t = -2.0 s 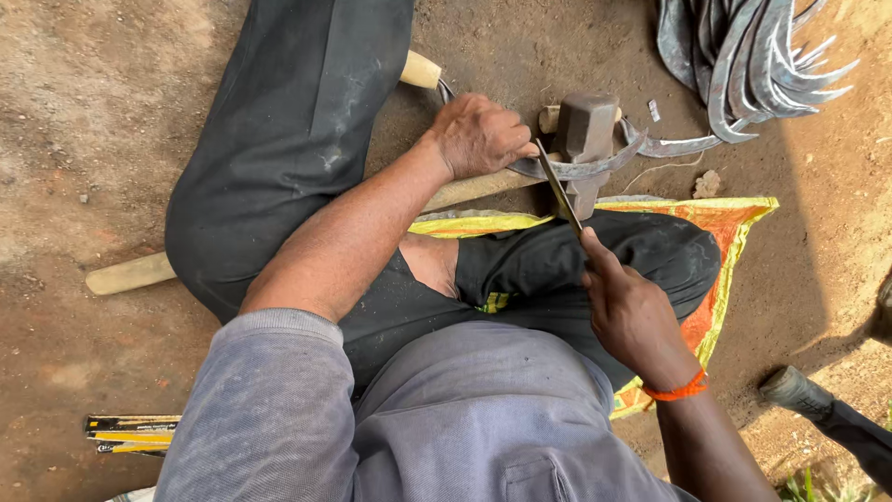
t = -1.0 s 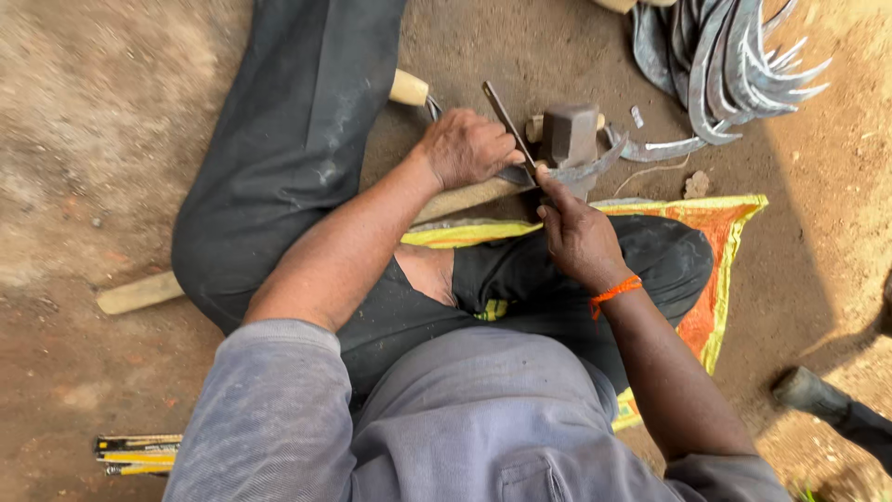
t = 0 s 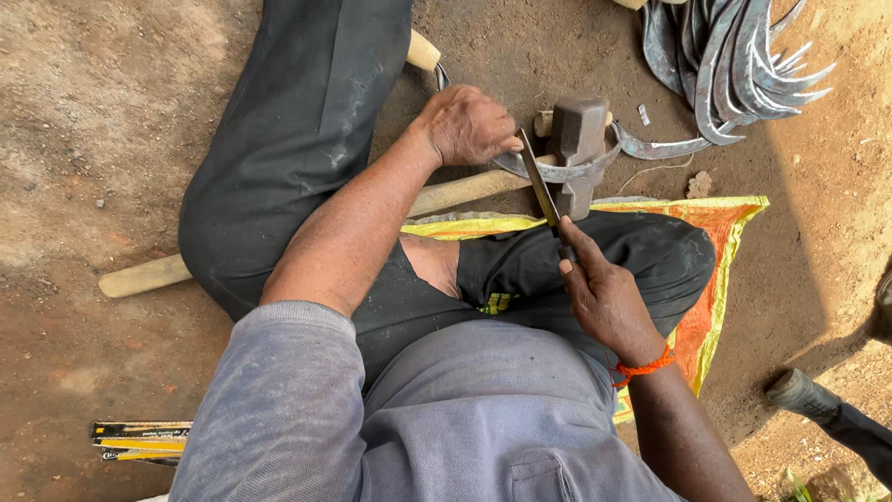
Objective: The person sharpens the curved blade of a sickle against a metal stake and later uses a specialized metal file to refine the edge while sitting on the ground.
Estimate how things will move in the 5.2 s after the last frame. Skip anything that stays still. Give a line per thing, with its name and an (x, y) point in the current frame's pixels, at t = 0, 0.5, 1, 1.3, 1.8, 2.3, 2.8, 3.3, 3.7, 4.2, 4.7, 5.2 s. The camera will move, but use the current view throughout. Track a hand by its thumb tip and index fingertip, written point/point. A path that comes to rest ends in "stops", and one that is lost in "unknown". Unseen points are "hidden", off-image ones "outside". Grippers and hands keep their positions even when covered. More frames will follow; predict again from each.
sickle with wooden handle: (510, 163) (512, 162) (507, 161) (509, 163) (517, 161) (505, 159) (506, 163) (486, 155) (486, 155) (486, 155) (450, 112) (454, 108)
metal file with yellow stripe: (545, 194) (538, 180) (543, 196) (537, 191) (592, 158) (574, 198) (534, 155) (634, 211) (605, 236) (599, 195) (563, 206) (555, 188)
left hand: (517, 146)/(492, 134) (519, 147)/(499, 135) (520, 145)/(492, 133) (515, 148)/(488, 134) (534, 136)/(502, 130) (519, 137)/(497, 132) (525, 145)/(503, 139) (567, 196)/(624, 216) (579, 283)/(602, 269) (486, 209)/(485, 170) (528, 166)/(500, 157) (532, 166)/(505, 156)
right hand: (561, 260)/(566, 214) (545, 242)/(551, 193) (569, 261)/(572, 218) (546, 247)/(554, 200) (595, 247)/(617, 195) (601, 271)/(604, 223) (566, 225)/(562, 178) (605, 281)/(636, 231) (582, 312)/(613, 257) (599, 279)/(621, 226) (593, 276)/(592, 229) (574, 253)/(572, 207)

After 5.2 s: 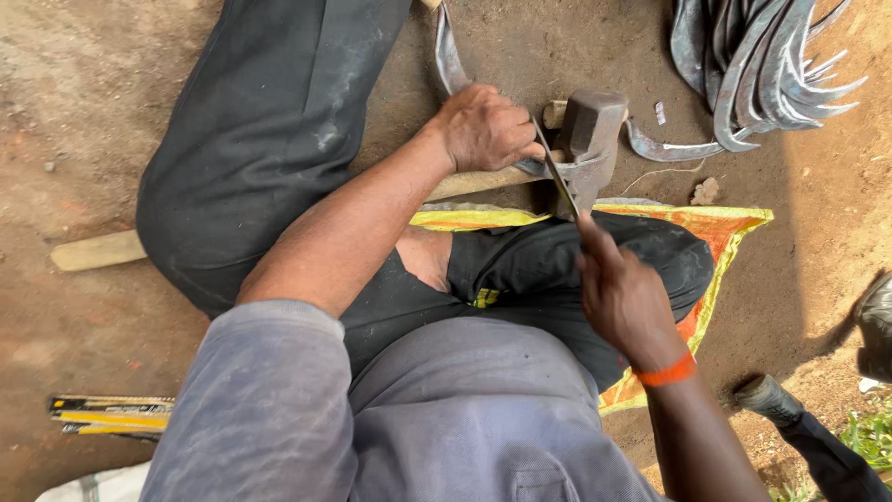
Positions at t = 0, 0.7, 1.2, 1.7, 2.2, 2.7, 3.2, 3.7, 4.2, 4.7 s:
metal file with yellow stripe: (562, 183) (540, 135) (540, 146) (554, 186) (560, 194) (548, 162) (534, 140) (546, 179) (561, 196) (553, 180)
right hand: (575, 254)/(578, 205) (562, 233)/(567, 188) (561, 233)/(567, 186) (569, 259)/(574, 209) (572, 268)/(576, 217) (566, 245)/(571, 202) (556, 227)/(565, 180) (563, 256)/(569, 204) (572, 269)/(577, 220) (565, 255)/(572, 209)

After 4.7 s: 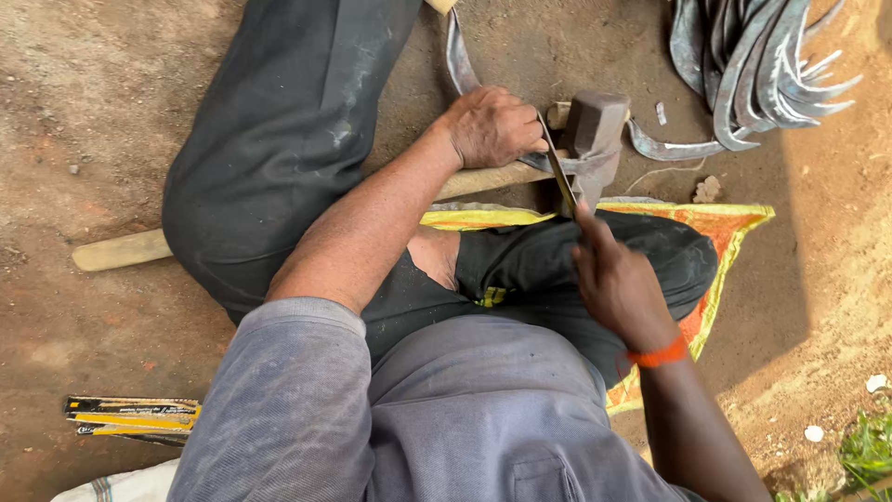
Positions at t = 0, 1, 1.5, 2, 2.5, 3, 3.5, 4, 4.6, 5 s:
sickle with wooden handle: (467, 85) (464, 91) (461, 77) (465, 85) (460, 73) (461, 81) (452, 79) (455, 72) (462, 70) (482, 125)
metal file with yellow stripe: (560, 176) (540, 132) (557, 176) (564, 201) (548, 151) (537, 130) (542, 170) (552, 193) (540, 120) (718, 192)
left hand: (538, 151)/(516, 140) (540, 147)/(515, 137) (539, 144)/(514, 131) (535, 147)/(509, 137) (539, 144)/(518, 132) (534, 145)/(510, 132) (529, 140)/(509, 126) (527, 139)/(500, 128) (539, 141)/(517, 129) (462, 8)/outside
right hand: (573, 250)/(580, 204) (555, 218)/(562, 169) (569, 246)/(575, 196) (571, 252)/(577, 207) (560, 235)/(569, 190) (549, 215)/(560, 168) (550, 242)/(561, 193) (556, 256)/(563, 207) (547, 200)/(562, 154) (661, 239)/(684, 211)

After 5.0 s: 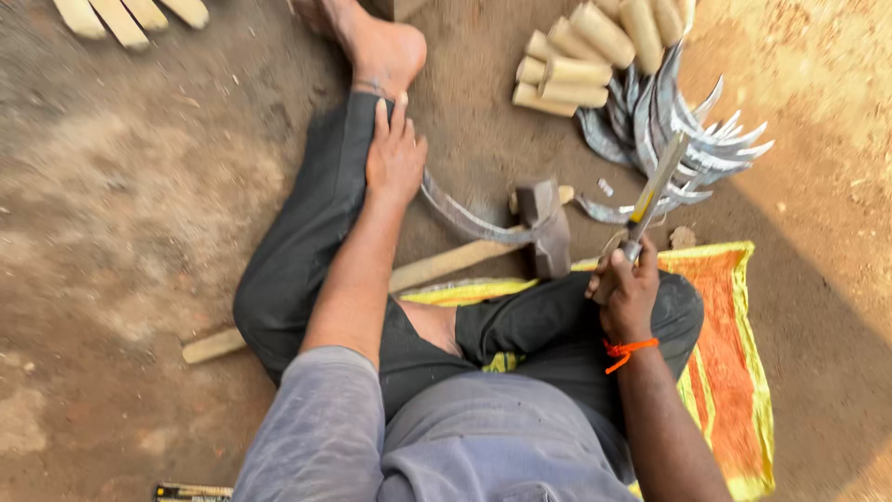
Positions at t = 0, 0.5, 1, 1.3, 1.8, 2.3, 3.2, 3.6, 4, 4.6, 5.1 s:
sickle with wooden handle: (460, 219) (525, 266) (593, 248) (607, 287) (594, 284) (584, 268) (532, 371) (544, 367) (544, 364) (546, 361) (515, 335)
metal file with yellow stripe: (645, 206) (640, 223) (631, 236) (617, 230) (605, 237) (604, 242) (612, 251) (616, 254) (617, 256) (618, 256) (599, 246)
left hand: (421, 153)/(416, 142) (449, 307)/(433, 286) (446, 363)/(465, 366) (451, 390)/(484, 418) (442, 399)/(473, 430) (444, 399)/(466, 423) (426, 397)/(430, 397) (434, 398)/(439, 400) (439, 394)/(439, 398) (442, 390)/(442, 393) (446, 386)/(435, 371)
right hand: (619, 256)/(633, 231) (613, 264)/(624, 242) (608, 272)/(614, 247) (596, 271)/(602, 245) (585, 281)/(595, 250) (578, 300)/(587, 263) (602, 302)/(592, 262) (606, 299)/(597, 261) (606, 296)/(597, 260) (608, 292)/(601, 256) (564, 281)/(582, 252)

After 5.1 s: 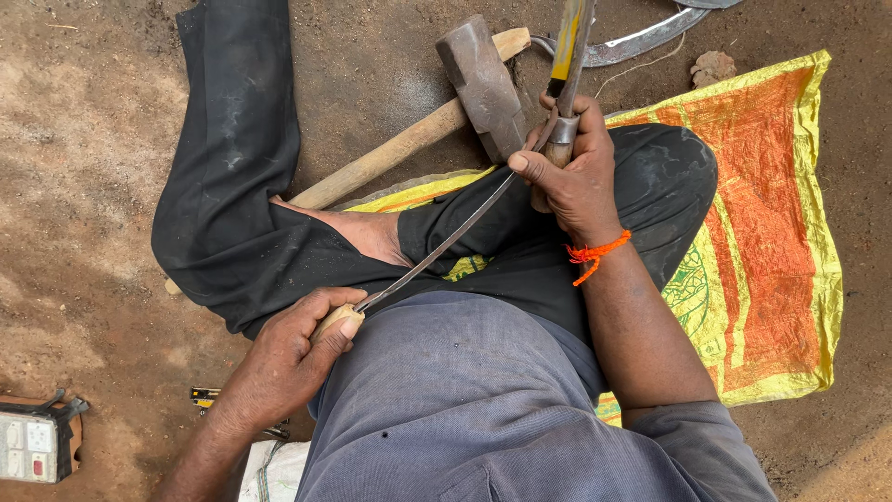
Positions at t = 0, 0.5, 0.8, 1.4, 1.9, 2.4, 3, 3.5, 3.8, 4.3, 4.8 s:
sickle with wooden handle: (446, 244) (419, 202) (404, 171) (407, 159) (418, 130) (387, 126) (423, 126) (355, 87) (366, 81) stops
metal file with yellow stripe: (564, 84) (572, 72) (605, 67) (594, 70) (646, 48) (620, 31) (569, 28) (447, 128) (457, 121) (456, 128) (441, 128)
left hand: (357, 322)/(360, 300) (348, 318)/(339, 277) (341, 297)/(328, 272) (338, 288)/(325, 267) (375, 214)/(362, 179) (369, 43)/(363, 40) (424, 96)/(403, 95) (427, 110)/(406, 113) (439, 101)/(419, 107) stops
right hand: (511, 155)/(545, 99) (523, 163)/(550, 92) (529, 175)/(561, 98) (530, 177)/(553, 107) (569, 109)/(607, 59) (559, 111)/(590, 61) (545, 136)/(558, 84) (495, 198)/(487, 137) (498, 186)/(496, 139) (503, 199)/(492, 152) (478, 182)/(457, 137)

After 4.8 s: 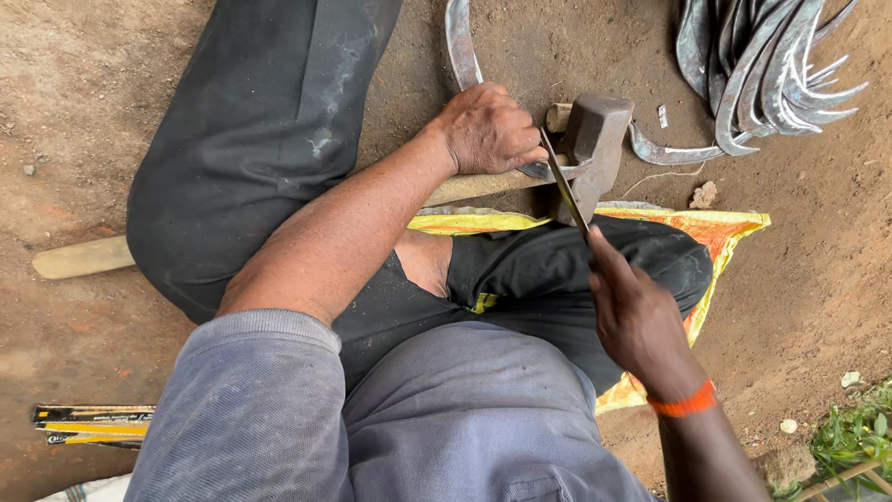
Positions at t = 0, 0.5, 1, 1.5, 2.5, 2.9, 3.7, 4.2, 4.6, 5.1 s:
metal file with yellow stripe: (570, 199) (572, 203) (546, 151) (549, 159) (571, 206) (573, 207) (570, 206) (546, 155) stops
right hand: (589, 271)/(591, 222) (588, 279)/(588, 230) (575, 245)/(577, 205) (572, 247)/(577, 202) (582, 282)/(585, 236) (581, 279)/(584, 234) (579, 280)/(584, 235) (570, 254)/(577, 209) (568, 253)/(577, 212) (564, 241)/(573, 195)

